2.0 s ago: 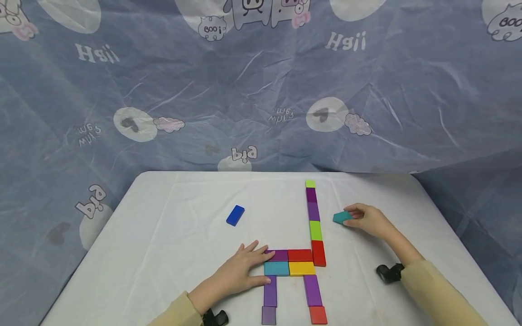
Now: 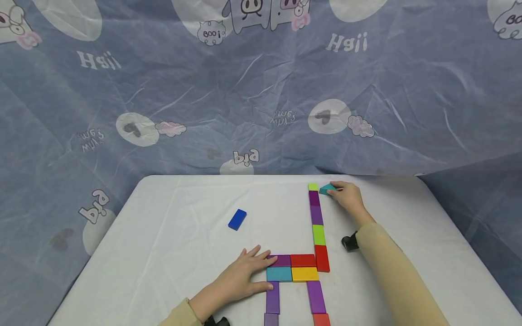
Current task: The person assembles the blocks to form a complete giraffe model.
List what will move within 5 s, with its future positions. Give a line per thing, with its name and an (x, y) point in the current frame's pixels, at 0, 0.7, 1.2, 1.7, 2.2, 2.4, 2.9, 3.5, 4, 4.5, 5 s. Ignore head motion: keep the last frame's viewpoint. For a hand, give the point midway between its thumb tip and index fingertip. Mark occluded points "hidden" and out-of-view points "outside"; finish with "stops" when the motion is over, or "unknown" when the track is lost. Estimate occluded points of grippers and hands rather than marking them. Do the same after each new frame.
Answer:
right hand: (337, 186) (335, 185) (338, 187) (341, 202) (326, 239) (322, 242) stops

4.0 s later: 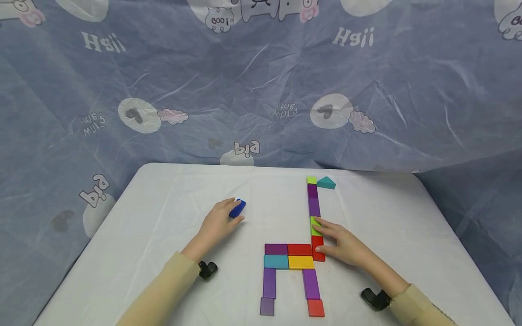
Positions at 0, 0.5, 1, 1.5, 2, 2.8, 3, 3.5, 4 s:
dark blue rectangular block: (237, 209) (236, 209) (240, 215) (246, 245) (251, 253) stops
left hand: (247, 210) (243, 210) (244, 218) (250, 247) (254, 256) stops

